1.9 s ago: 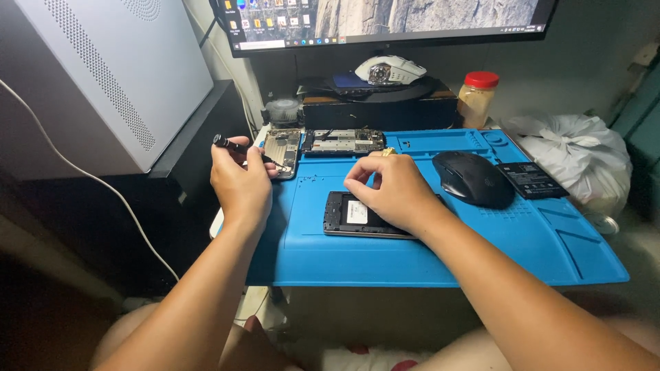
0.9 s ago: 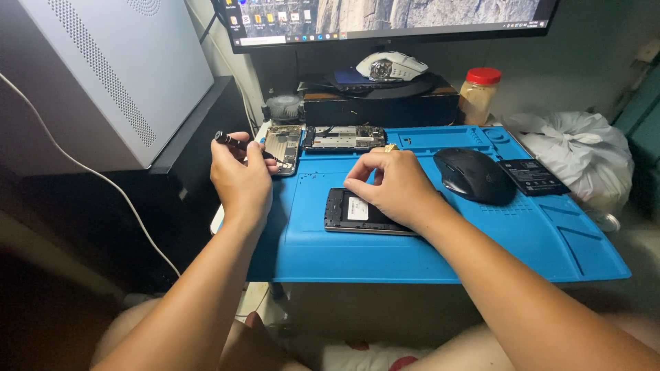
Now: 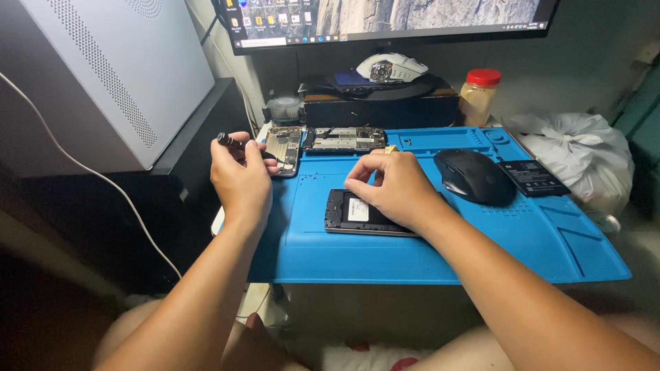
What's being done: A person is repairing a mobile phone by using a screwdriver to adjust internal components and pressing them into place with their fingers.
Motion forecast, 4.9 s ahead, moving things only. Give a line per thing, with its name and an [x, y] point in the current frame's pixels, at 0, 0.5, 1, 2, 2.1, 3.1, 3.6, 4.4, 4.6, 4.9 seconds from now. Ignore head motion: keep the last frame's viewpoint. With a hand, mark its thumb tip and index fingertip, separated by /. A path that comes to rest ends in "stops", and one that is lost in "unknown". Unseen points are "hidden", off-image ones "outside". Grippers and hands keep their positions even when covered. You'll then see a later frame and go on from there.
black precision screwdriver: [251, 150] [296, 156] [303, 163] [299, 159] [301, 158] [319, 157] [326, 156] stops
left hand: [248, 144]/[244, 137] [280, 141]/[262, 132] [290, 151]/[272, 135] [289, 143]/[269, 120] [291, 139]/[269, 113] [322, 143]/[311, 110] [335, 143]/[327, 112] [335, 136]/[348, 127] [332, 127]/[344, 125] [338, 131]/[348, 129]

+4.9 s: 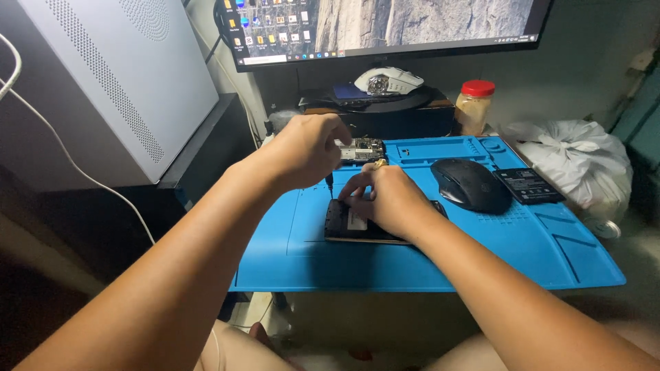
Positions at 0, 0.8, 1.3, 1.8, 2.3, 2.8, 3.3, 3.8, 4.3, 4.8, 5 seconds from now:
black precision screwdriver: [328, 170] [309, 169] [285, 173] [286, 168] [301, 176] [306, 179] [305, 177] [306, 176] [299, 203] [306, 205] [310, 207]
left hand: [335, 144]/[345, 142] [301, 146]/[312, 132] [269, 160]/[274, 146] [270, 153]/[274, 138] [283, 162]/[289, 144] [290, 163]/[297, 144] [286, 160]/[292, 142] [289, 158]/[294, 140] [286, 172]/[300, 150] [297, 172]/[311, 150] [303, 171]/[318, 153]
right hand: [354, 204]/[345, 200] [354, 202]/[346, 203] [366, 197]/[353, 207] [356, 193]/[348, 188] [344, 197]/[342, 190] [346, 200]/[346, 197] [346, 198]/[349, 195] [343, 201]/[343, 193] [350, 203]/[342, 195] stops

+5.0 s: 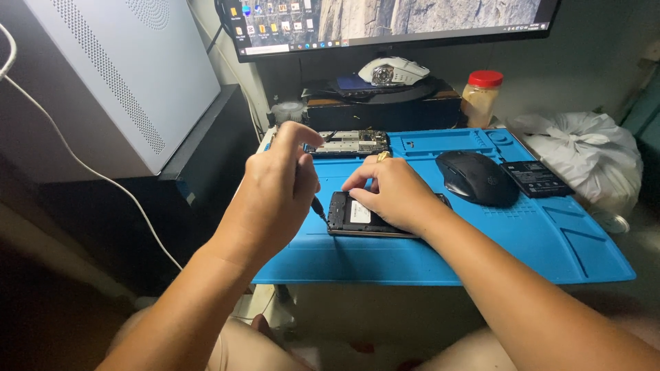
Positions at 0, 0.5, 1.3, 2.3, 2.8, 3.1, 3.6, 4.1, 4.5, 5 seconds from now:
black precision screwdriver: [312, 199] [318, 198] [323, 203] [255, 164] [259, 167] [260, 167] [260, 167] [260, 166] [260, 166] [262, 172]
left hand: [305, 162]/[321, 144] [318, 166]/[340, 162] [318, 172]/[340, 165] [237, 157]/[244, 142] [242, 157]/[248, 144] stops

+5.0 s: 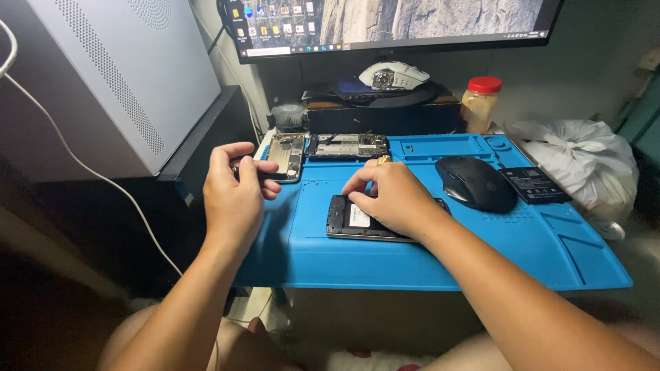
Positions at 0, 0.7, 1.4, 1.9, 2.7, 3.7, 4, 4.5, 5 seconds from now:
black precision screwdriver: [262, 174] [282, 177] [302, 187] [302, 189] [301, 189] [299, 186] [302, 186] [298, 185] [289, 178]
black phone with back cover off and white label: [384, 220] [384, 220] [384, 220] [384, 220] [384, 220] [384, 220] [384, 220] [389, 219] [401, 217]
left hand: [243, 158]/[249, 147] [254, 159]/[261, 148] [279, 167]/[287, 158] [279, 167]/[288, 158] [277, 168]/[285, 157] [275, 168]/[282, 157] [274, 168]/[282, 158] [272, 170]/[278, 158] [257, 169]/[262, 159]
right hand: [353, 197]/[346, 196] [351, 193]/[346, 185] [349, 198]/[349, 195] [348, 202]/[351, 198] [344, 204]/[349, 195] [360, 170]/[369, 154] [412, 242]/[423, 172] [418, 248]/[409, 182] [420, 235]/[432, 204]

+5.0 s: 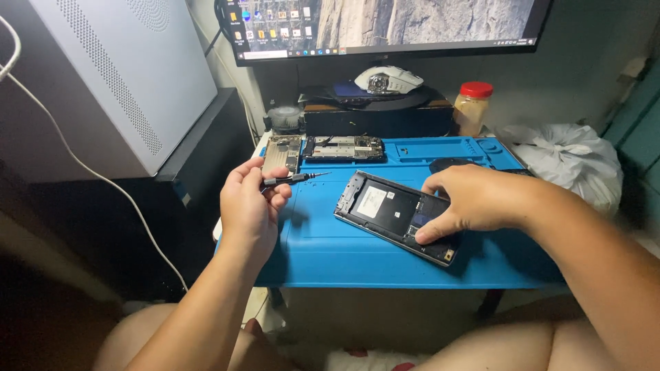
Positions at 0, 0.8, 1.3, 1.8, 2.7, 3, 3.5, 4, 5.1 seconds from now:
black precision screwdriver: [287, 179] [295, 186] [295, 188] [301, 197] [311, 233] [316, 234] [314, 233] [314, 229] [284, 176]
black phone with back cover off and white label: [398, 217] [402, 218] [403, 219] [402, 219] [403, 209] [406, 198] [398, 193] [395, 198] [410, 160]
left hand: [255, 170]/[260, 160] [275, 170]/[273, 159] [278, 171]/[277, 159] [285, 172]/[290, 159] [325, 183]/[332, 188] [331, 186]/[331, 191] [342, 179]/[334, 184] [334, 176]/[330, 190] [278, 148]/[285, 168]
right hand: [417, 234]/[427, 205] [427, 228]/[414, 201] [426, 229]/[419, 197] [426, 226]/[415, 198] [431, 207]/[419, 194] [434, 193]/[418, 167] [426, 185]/[414, 158] [424, 190]/[411, 166] [383, 127]/[396, 89]

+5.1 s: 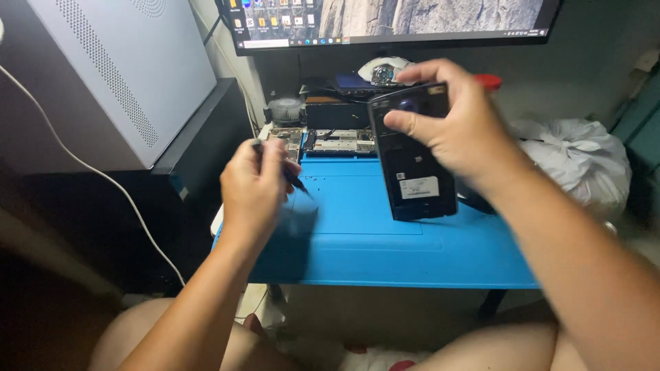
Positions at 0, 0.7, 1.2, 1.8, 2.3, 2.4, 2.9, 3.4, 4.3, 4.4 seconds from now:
black precision screwdriver: [284, 170] [250, 160] [251, 159] [253, 160] [251, 160] [250, 160] [251, 160] [250, 161] [273, 166] [279, 169]
black phone with back cover off and white label: [415, 155] [405, 205] [395, 207] [395, 209] stops
left hand: [277, 140]/[285, 162] [244, 152]/[239, 151] [243, 152]/[238, 151] [240, 151]/[238, 151] [234, 148]/[238, 149] [233, 149]/[236, 150] [234, 149]/[237, 149] [234, 149]/[237, 150] [255, 145]/[262, 150] [262, 145]/[269, 150]
right hand: [387, 120]/[401, 80] [367, 168]/[367, 173] [348, 217]/[356, 171] [360, 223]/[352, 184] [338, 221]/[342, 190] [338, 228]/[345, 191] [338, 225]/[344, 196] [344, 216]/[347, 198] [349, 204]/[347, 194] [351, 200]/[349, 193]

